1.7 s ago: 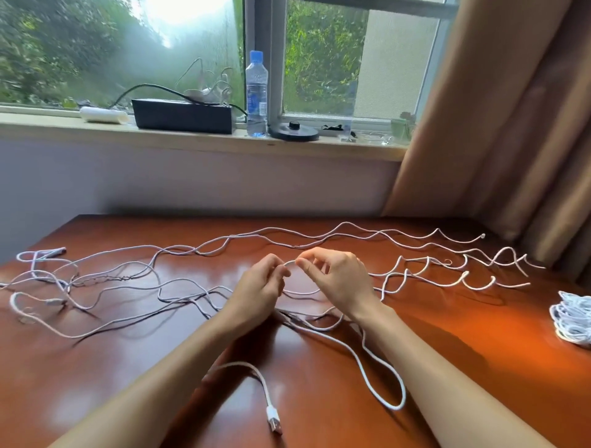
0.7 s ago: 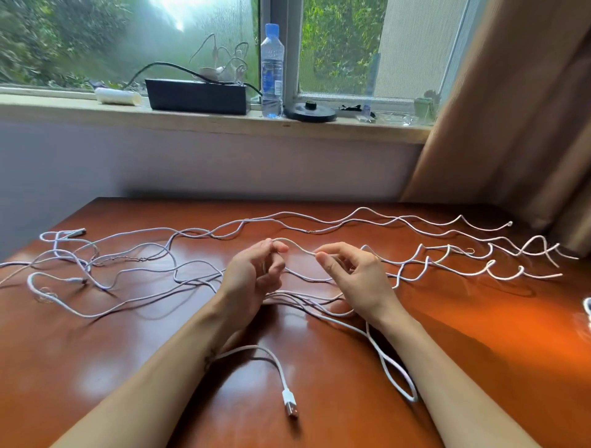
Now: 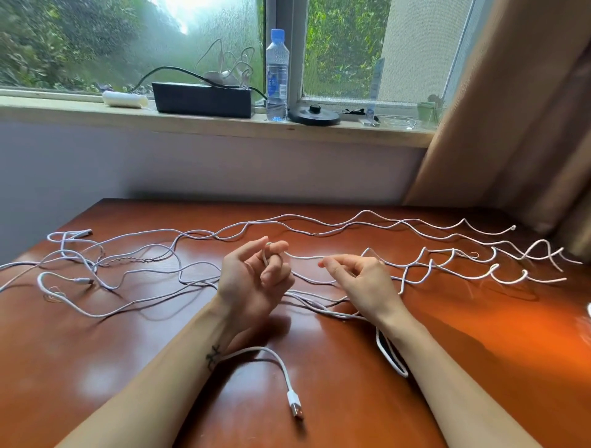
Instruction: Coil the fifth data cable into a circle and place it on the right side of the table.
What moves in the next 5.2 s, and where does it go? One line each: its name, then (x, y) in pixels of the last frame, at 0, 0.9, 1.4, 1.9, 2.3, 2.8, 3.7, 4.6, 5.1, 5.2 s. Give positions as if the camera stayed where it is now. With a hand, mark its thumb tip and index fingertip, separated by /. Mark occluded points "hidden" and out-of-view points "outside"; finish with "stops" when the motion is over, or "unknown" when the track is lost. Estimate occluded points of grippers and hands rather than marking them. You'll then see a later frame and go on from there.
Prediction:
white USB data cable: (379, 344) (347, 351) (338, 316) (298, 264) (289, 252) (293, 243) (287, 272) (298, 266) (305, 259) (302, 257)
left hand: (272, 241)/(286, 251) (252, 223)/(275, 220) (270, 239)/(286, 245) (287, 270)/(290, 265) (273, 248)/(275, 269) (272, 242)/(286, 279) (236, 229)/(264, 221) (264, 233)/(283, 229) (271, 234)/(294, 233) (275, 237)/(298, 240)
right hand: (326, 260)/(321, 267) (299, 285)/(291, 268) (313, 266)/(313, 234) (312, 263)/(314, 237) (308, 284)/(299, 254) (315, 267)/(318, 274) (307, 282)/(311, 280) (318, 260)/(319, 240) (325, 250)/(335, 234) (332, 245)/(339, 227)

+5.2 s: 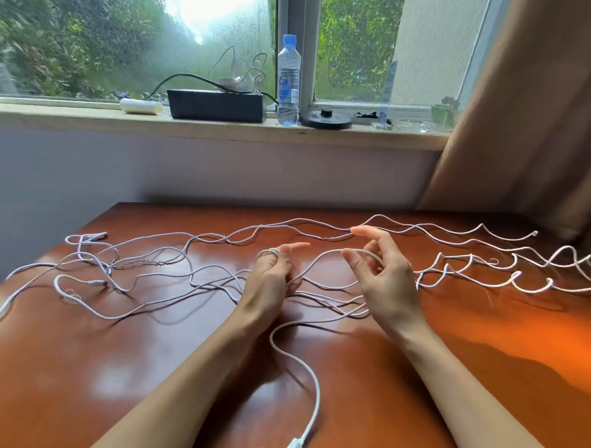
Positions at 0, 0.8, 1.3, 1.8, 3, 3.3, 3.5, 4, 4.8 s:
white USB data cable: (314, 261) (316, 250) (287, 266) (249, 256) (267, 253) (276, 259) (278, 260) (281, 263) (271, 267)
left hand: (286, 242)/(309, 245) (317, 264)/(302, 304) (291, 257)/(296, 294) (254, 243)/(255, 254) (292, 248)/(297, 253) (302, 282)/(295, 292) (308, 275)/(307, 282) (309, 264)/(305, 304) (275, 247)/(293, 275)
right hand: (344, 250)/(352, 232) (348, 251)/(350, 249) (346, 253)/(347, 245) (325, 280)/(328, 281) (326, 269)/(324, 254) (336, 261)/(332, 249) (332, 265)/(329, 248) (336, 258)/(336, 251) (337, 271)/(333, 255)

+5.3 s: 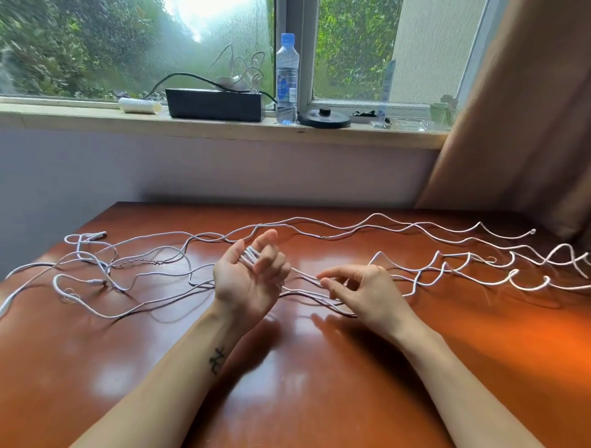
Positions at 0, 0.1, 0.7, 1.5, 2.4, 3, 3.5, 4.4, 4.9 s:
white USB data cable: (251, 257) (250, 255) (247, 248) (298, 286) (298, 293) (304, 291) (315, 290) (320, 265) (325, 287)
left hand: (251, 239)/(277, 236) (249, 239)/(279, 227) (267, 249)/(277, 235) (311, 262)/(331, 282) (288, 241)/(321, 329) (276, 235)/(311, 291) (310, 292)/(311, 271) (306, 264)/(311, 269) (308, 276)/(309, 292)
right hand: (322, 283)/(318, 282) (318, 286)/(314, 285) (313, 292)/(306, 290) (328, 264)/(328, 251) (314, 281)/(302, 278) (315, 278)/(316, 283) (329, 268)/(320, 270) (342, 252)/(334, 251) (351, 253)/(348, 249)

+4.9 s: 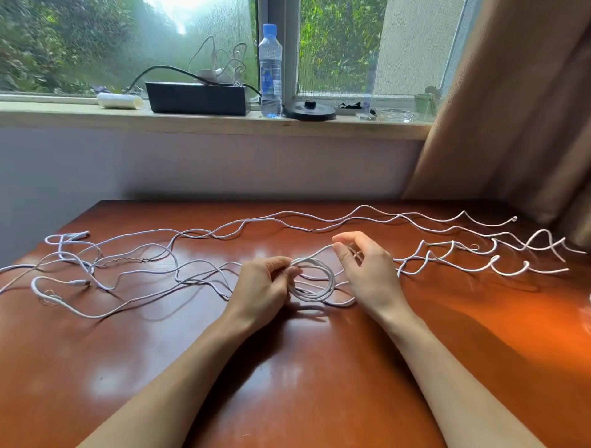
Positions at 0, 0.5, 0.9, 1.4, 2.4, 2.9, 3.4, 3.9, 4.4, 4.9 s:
white USB data cable: (311, 279) (303, 261) (285, 254) (281, 255) (293, 271) (310, 277) (322, 287) (326, 288) (320, 277) (298, 246)
left hand: (295, 269)/(295, 284) (286, 256)/(294, 264) (267, 252)/(277, 259) (264, 253)/(273, 260) (287, 261)/(287, 280) (298, 255)/(302, 274) (307, 266)/(313, 279) (308, 272)/(316, 282) (298, 262)/(307, 274) (277, 245)/(287, 253)
right hand: (336, 245)/(334, 241) (325, 258)/(323, 261) (301, 282)/(294, 276) (292, 275)/(301, 284) (305, 262)/(309, 272) (317, 246)/(316, 261) (330, 241)/(330, 270) (335, 242)/(333, 270) (327, 250)/(326, 264) (305, 260)/(303, 279)

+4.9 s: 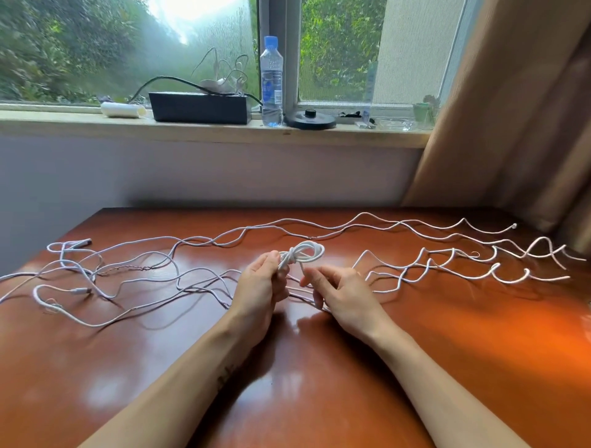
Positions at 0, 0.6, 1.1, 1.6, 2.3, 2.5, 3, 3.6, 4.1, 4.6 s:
white USB data cable: (299, 254) (293, 261) (298, 253) (299, 259) (286, 259) (288, 259) (290, 263) (296, 265) stops
left hand: (278, 253)/(289, 261) (271, 248)/(278, 261) (281, 244)/(284, 254) (297, 260)/(290, 264) (279, 255)/(268, 268) (279, 256)/(266, 269) (283, 255)/(271, 270) (289, 260)/(285, 268) (290, 263)/(282, 271) (292, 266)/(281, 274)
right hand: (306, 268)/(304, 287) (292, 283)/(293, 284) (305, 270)/(305, 284) (309, 276)/(314, 287) (295, 276)/(291, 267) (305, 264)/(307, 252) (307, 265)/(303, 273) (305, 267)/(300, 276) (309, 266)/(320, 257) (309, 272)/(319, 240)

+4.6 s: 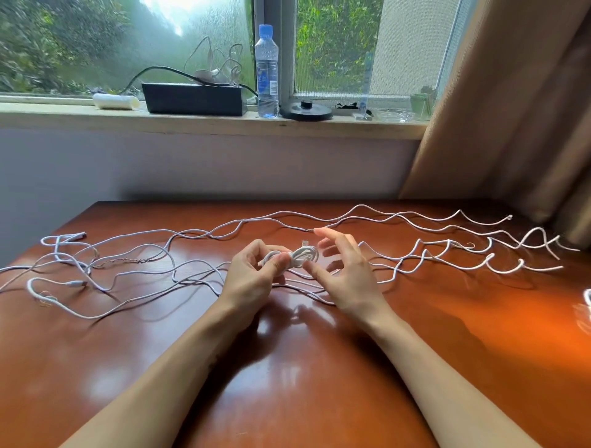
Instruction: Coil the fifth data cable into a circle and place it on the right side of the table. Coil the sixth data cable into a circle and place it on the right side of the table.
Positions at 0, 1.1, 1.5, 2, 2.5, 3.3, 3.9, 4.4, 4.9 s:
white USB data cable: (295, 257) (299, 260) (311, 266) (368, 285) (463, 310) (565, 325) (576, 323) (582, 322) outside
left hand: (287, 257)/(277, 265) (294, 258)/(285, 269) (301, 263)/(288, 279) (368, 298)/(365, 280) (475, 329)/(476, 308) outside/(582, 319) outside/(582, 300) (573, 332)/(561, 301) (473, 291)/(481, 275)
right hand: (304, 263)/(314, 231) (310, 264)/(317, 262) (321, 270)/(339, 277) (395, 305)/(404, 286) (513, 328)/(522, 319) outside outside outside (547, 298)/(543, 277)

